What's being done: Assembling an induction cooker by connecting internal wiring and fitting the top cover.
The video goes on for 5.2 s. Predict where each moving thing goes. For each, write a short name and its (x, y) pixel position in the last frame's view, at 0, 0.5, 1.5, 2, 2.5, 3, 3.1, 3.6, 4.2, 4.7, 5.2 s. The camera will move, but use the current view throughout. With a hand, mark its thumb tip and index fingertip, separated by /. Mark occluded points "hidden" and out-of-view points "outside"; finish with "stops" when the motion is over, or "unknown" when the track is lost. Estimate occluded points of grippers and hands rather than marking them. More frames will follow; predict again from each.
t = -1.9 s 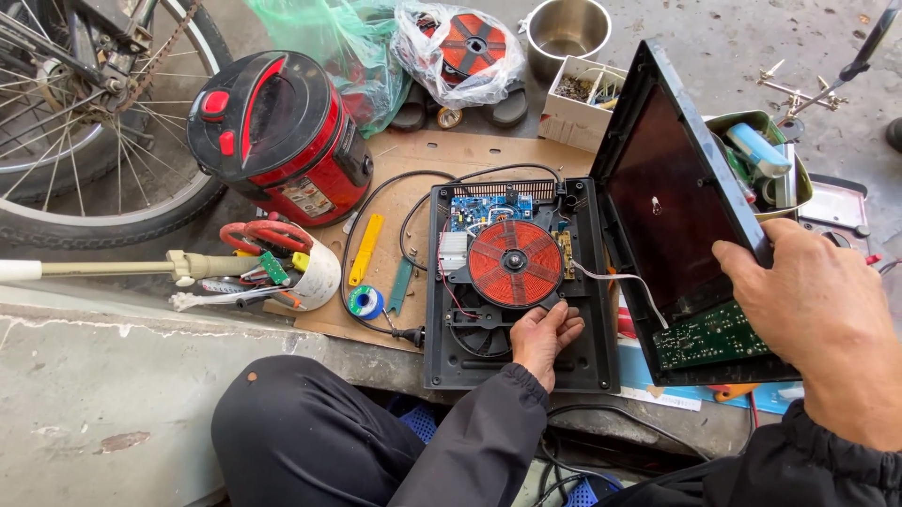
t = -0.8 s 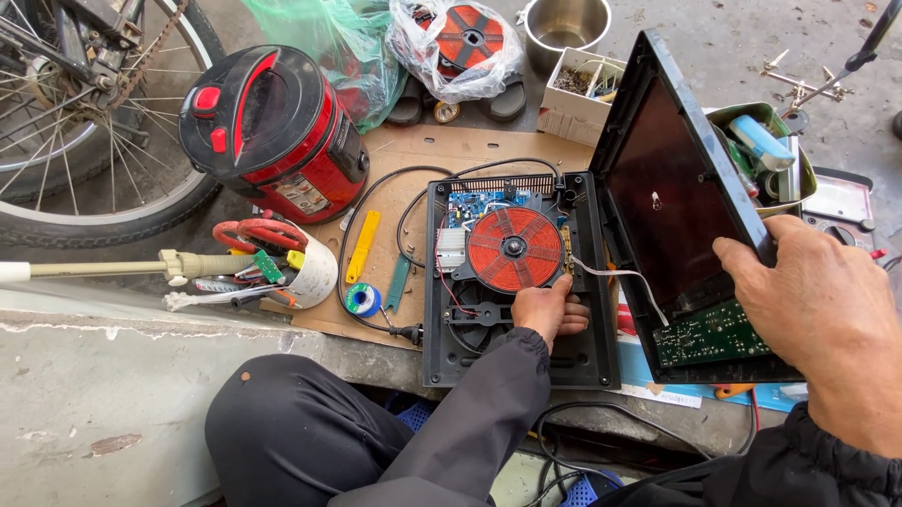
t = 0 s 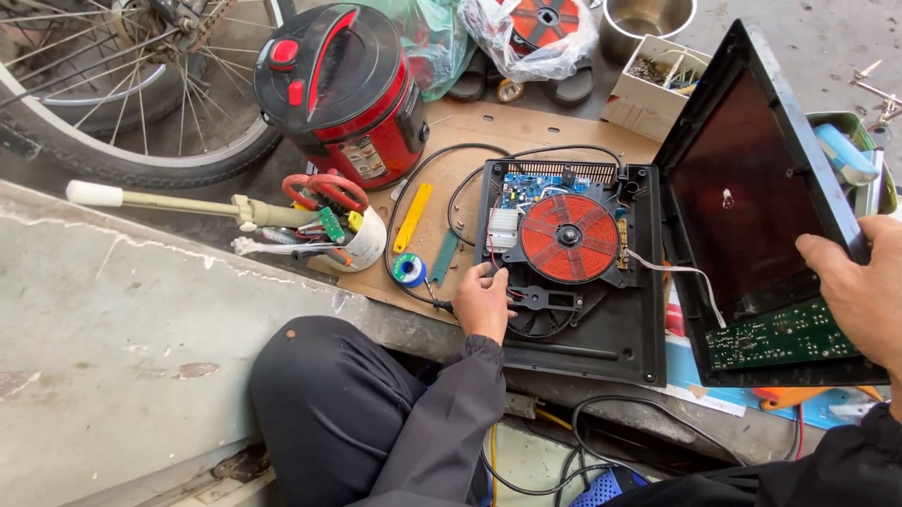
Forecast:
left hand: (503, 273)/(494, 268) (503, 268)/(498, 260) (510, 268)/(500, 245) (509, 267)/(498, 248) (503, 271)/(494, 252) (510, 268)/(502, 253) (510, 268)/(501, 251) (508, 267)/(509, 244) (507, 265)/(501, 250) (510, 275)/(501, 249) (496, 253)/(498, 248)
right hand: (812, 240)/(822, 260) (810, 243)/(823, 262) (812, 244)/(832, 257) (819, 243)/(839, 262) (813, 247)/(830, 271) (815, 248)/(832, 277) (813, 247)/(832, 275) (814, 245)/(838, 278) (812, 245)/(838, 280) (809, 244)/(831, 284) (809, 245)/(830, 269)

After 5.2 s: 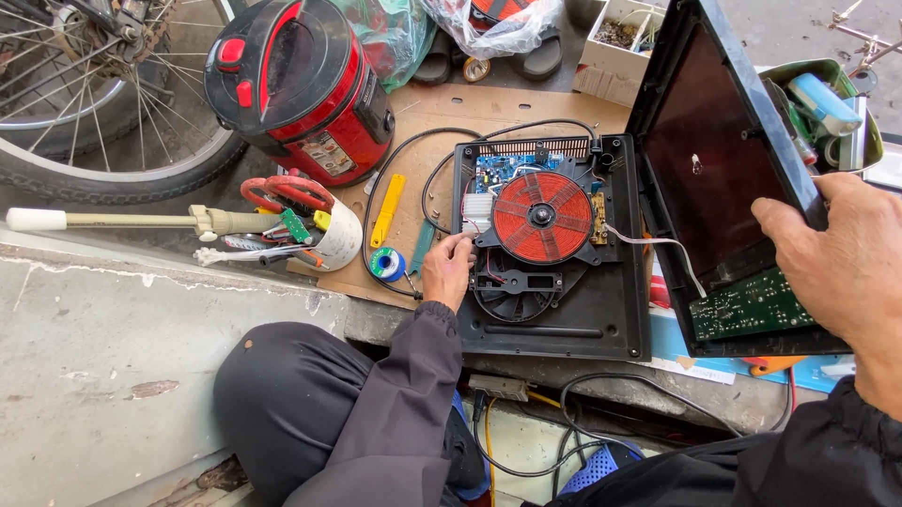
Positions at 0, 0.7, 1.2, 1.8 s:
left hand: (467, 242)/(471, 237) (476, 244)/(476, 242) (526, 242)/(508, 209) (568, 255)/(553, 219)
right hand: (773, 203)/(796, 226) (768, 205)/(781, 227) (761, 227)/(800, 232) (773, 234)/(805, 251)

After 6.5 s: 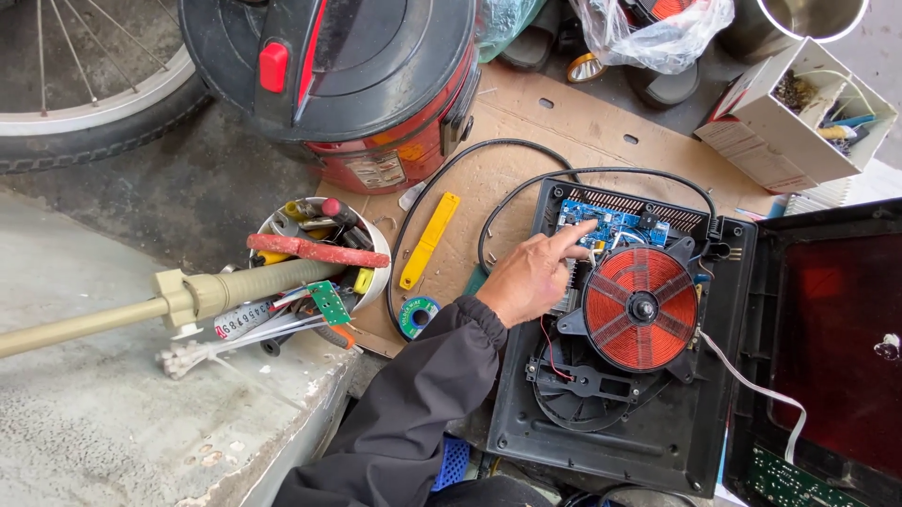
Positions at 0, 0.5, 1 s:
left hand: (555, 266)/(594, 217) (571, 291)/(598, 218) (568, 274)/(588, 235)

